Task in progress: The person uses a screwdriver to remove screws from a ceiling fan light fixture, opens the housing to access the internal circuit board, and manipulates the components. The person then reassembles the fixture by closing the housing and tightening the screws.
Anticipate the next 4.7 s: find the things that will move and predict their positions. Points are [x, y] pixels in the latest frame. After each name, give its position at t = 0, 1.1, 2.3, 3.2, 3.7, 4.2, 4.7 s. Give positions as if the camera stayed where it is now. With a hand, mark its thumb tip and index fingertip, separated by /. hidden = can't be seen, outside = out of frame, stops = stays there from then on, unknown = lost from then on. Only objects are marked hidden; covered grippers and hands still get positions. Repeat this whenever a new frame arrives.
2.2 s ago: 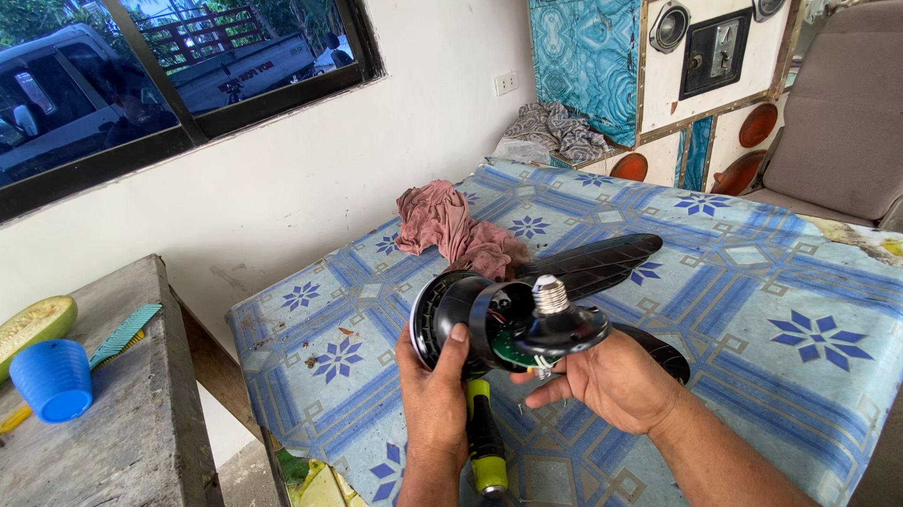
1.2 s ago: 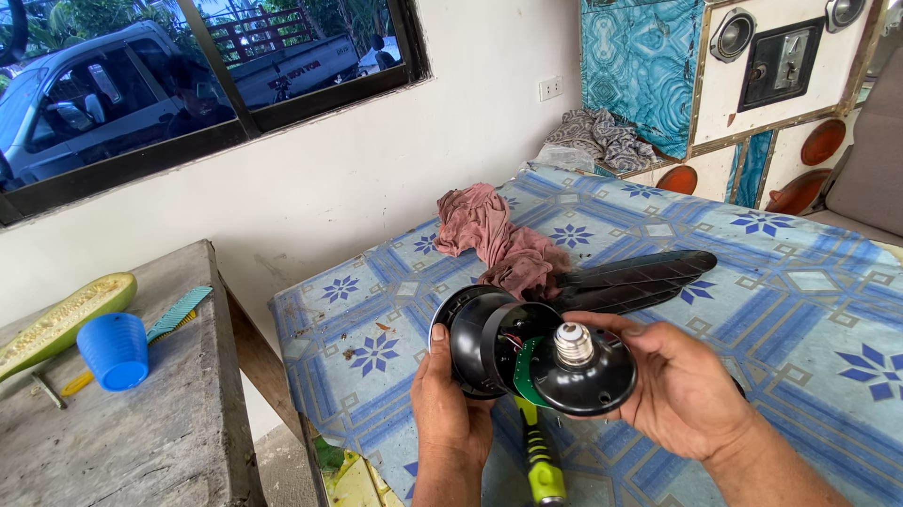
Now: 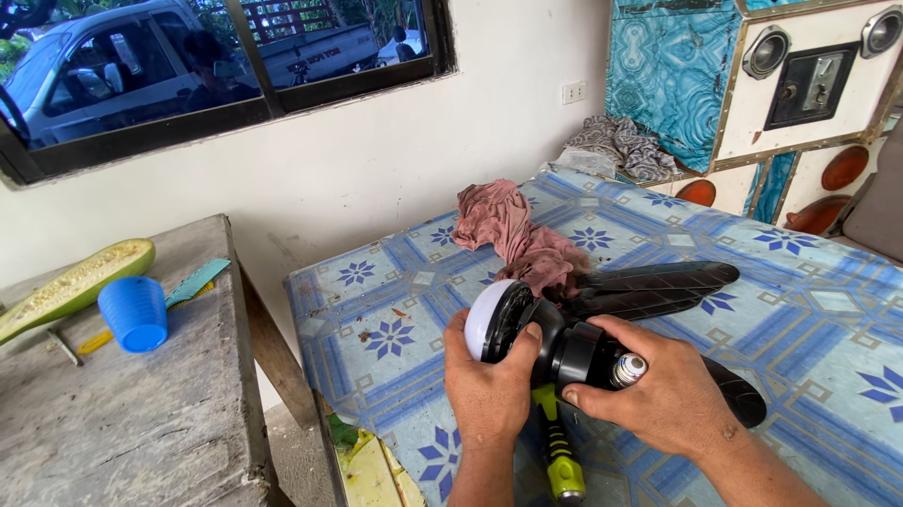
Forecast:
black fan light fixture: [550, 344] [564, 357] [588, 368] [564, 380] [563, 380] [556, 387] [561, 381]
left hand: [531, 329]/[475, 310] [519, 350]/[488, 289] [534, 421]/[547, 319] [525, 442]/[523, 320] [524, 445]/[517, 322] [518, 443]/[508, 327] [524, 435]/[506, 311]
right hand: [565, 397]/[592, 325] [624, 374]/[589, 332] [602, 378]/[596, 331] [614, 366]/[584, 348] [641, 327]/[603, 341] [627, 336]/[576, 354] [639, 322]/[573, 342]

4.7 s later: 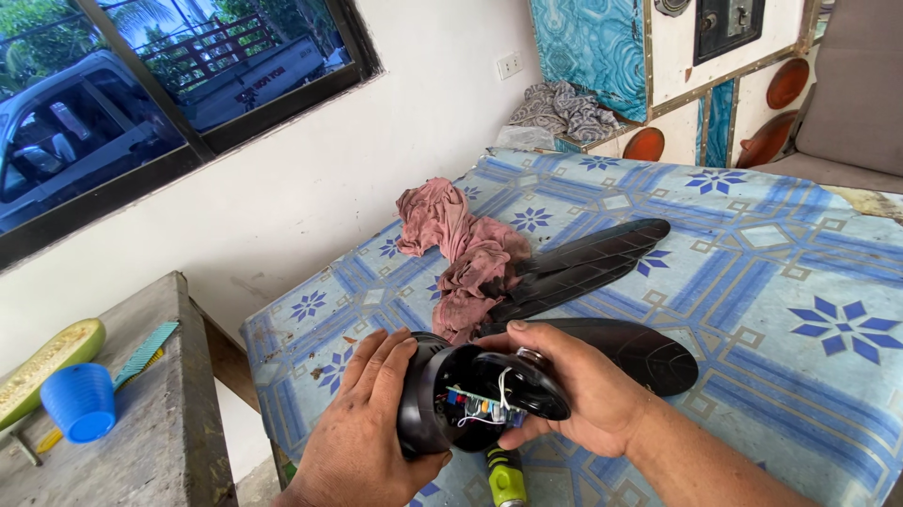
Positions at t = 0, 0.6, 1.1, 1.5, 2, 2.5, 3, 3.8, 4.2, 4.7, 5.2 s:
black fan light fixture: [466, 394] [472, 374] [490, 351] [486, 359] [487, 354] [483, 357] [500, 421] [473, 449] [451, 426] [456, 402] [454, 407]
green and black screwdriver: [504, 472] [504, 472] [504, 472] [522, 452] [530, 437] [371, 478] [338, 426] [332, 462] outside outside outside
left hand: [441, 455]/[406, 334] [436, 441]/[412, 370] [502, 482]/[538, 420] [509, 478]/[518, 442] outside/[550, 484] [412, 494]/[396, 447] [383, 420]/[340, 387] [367, 458]/[324, 425] outside/[253, 478] outside outside
right hand: [525, 322]/[477, 350] [532, 332]/[486, 333] [555, 316]/[513, 316] [552, 326]/[509, 316] [557, 314]/[514, 317] [548, 324]/[505, 315] [504, 413]/[476, 357] [458, 455]/[447, 422] [453, 396]/[465, 399] [469, 364]/[480, 369] [466, 371]/[481, 381]

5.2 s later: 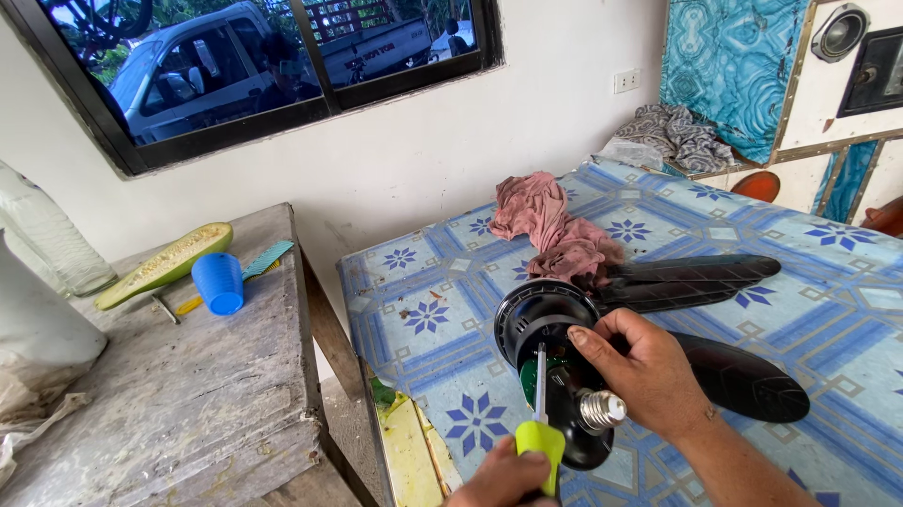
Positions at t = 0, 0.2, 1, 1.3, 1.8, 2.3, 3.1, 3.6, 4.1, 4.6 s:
black fan light fixture: [557, 366] [562, 366] [561, 364] [561, 366] [562, 357] [571, 317] [563, 333] [566, 328] [557, 337] [555, 333]
green and black screwdriver: [539, 448] [525, 442] [528, 435] [513, 429] [487, 403] [513, 256] [516, 290] [519, 270] [552, 274] [521, 263]
left hand: [559, 492]/[538, 470] [551, 483]/[519, 458] [557, 470]/[530, 451] [550, 436]/[500, 414] [527, 410]/[472, 364] [573, 242]/[535, 230] [507, 321]/[519, 295] [515, 250]/[478, 248] [549, 297]/[528, 261] [527, 280]/[506, 213]
right hand: [579, 336]/[585, 351] [583, 334]/[588, 349] [581, 334]/[587, 350] [581, 339]/[586, 333] [580, 334]/[590, 344] [599, 313]/[608, 262] [587, 336]/[596, 279] [596, 334]/[602, 284] [587, 346]/[588, 283] [586, 345]/[584, 287]

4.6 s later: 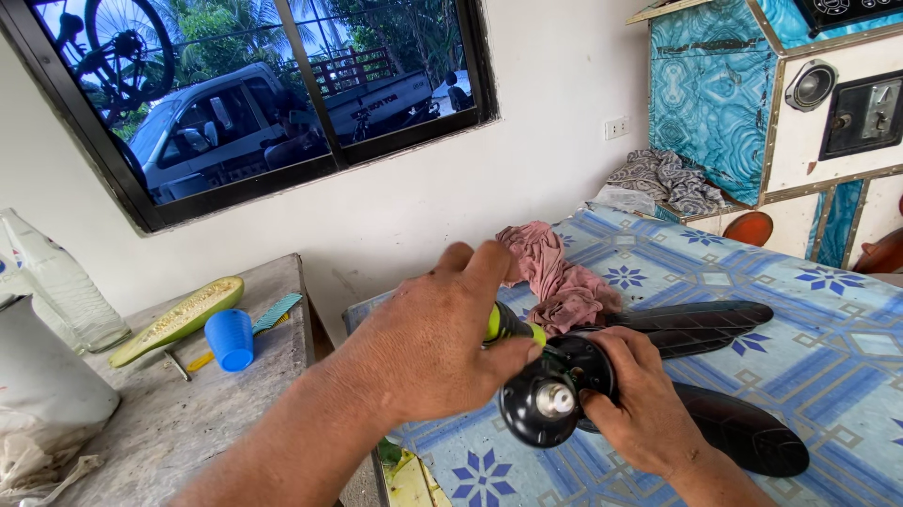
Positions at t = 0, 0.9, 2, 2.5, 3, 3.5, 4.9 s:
green and black screwdriver: [514, 330] [527, 337] [523, 345] [538, 344] [542, 336] [539, 332] [547, 325]
left hand: [520, 347]/[498, 281] [516, 368]/[504, 323] [515, 374]/[518, 310] [532, 359]/[534, 305] [535, 358]/[518, 287] [553, 356]/[524, 285] [551, 346]/[525, 299]

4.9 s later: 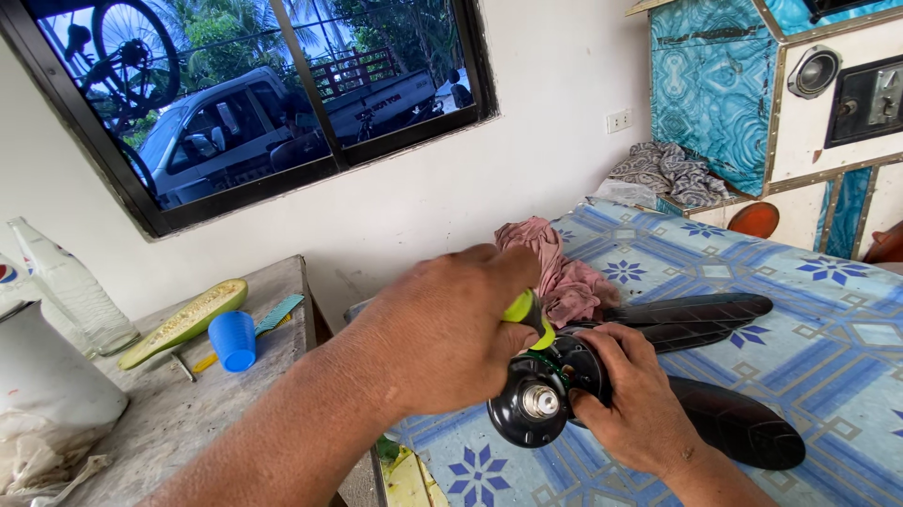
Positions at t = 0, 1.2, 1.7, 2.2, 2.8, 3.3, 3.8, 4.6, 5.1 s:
green and black screwdriver: [531, 318] [521, 314] [510, 338] [518, 318] [522, 330] [527, 338] [527, 333] [514, 345] [504, 335]
left hand: [534, 338]/[510, 293] [539, 291]/[495, 266] [514, 364]/[461, 332] [523, 342]/[485, 293] [535, 314]/[495, 275] [522, 333]/[496, 291] [513, 338]/[494, 299] [498, 380]/[502, 285] [501, 352]/[481, 278]

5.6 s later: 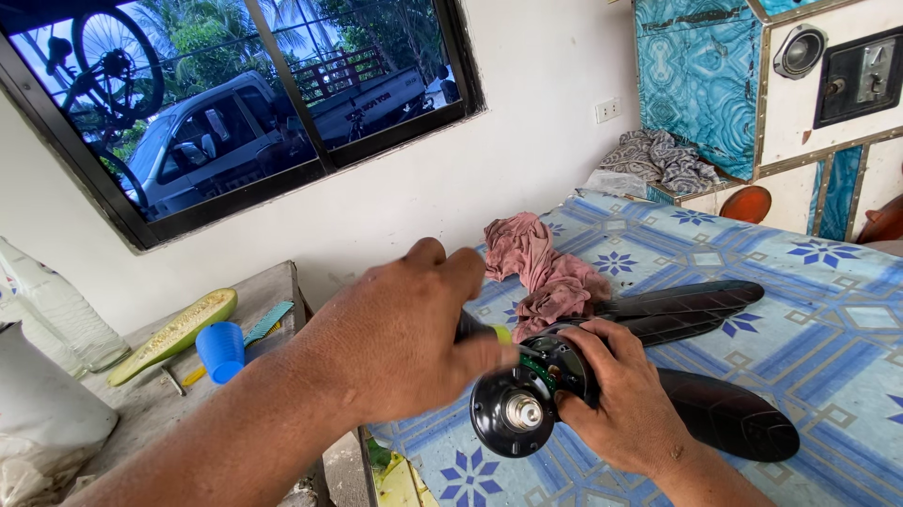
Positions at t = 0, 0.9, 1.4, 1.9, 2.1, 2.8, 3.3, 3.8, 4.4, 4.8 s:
black fan light fixture: [535, 389] [531, 389] [537, 379] [536, 380] [535, 380] [539, 380] [533, 386] [538, 381] [535, 386] [551, 397]
green and black screwdriver: [484, 331] [491, 332] [490, 321] [473, 311] [479, 310] [487, 316] [469, 315] [480, 317] [454, 335] [415, 380]
left hand: [495, 353]/[452, 296] [485, 312]/[443, 305] [443, 349]/[469, 284] [478, 325]/[443, 266] [485, 316]/[427, 296] [503, 327]/[518, 299] [502, 274]/[478, 235] [498, 312]/[447, 303] [458, 344]/[456, 331] [390, 389]/[395, 369]

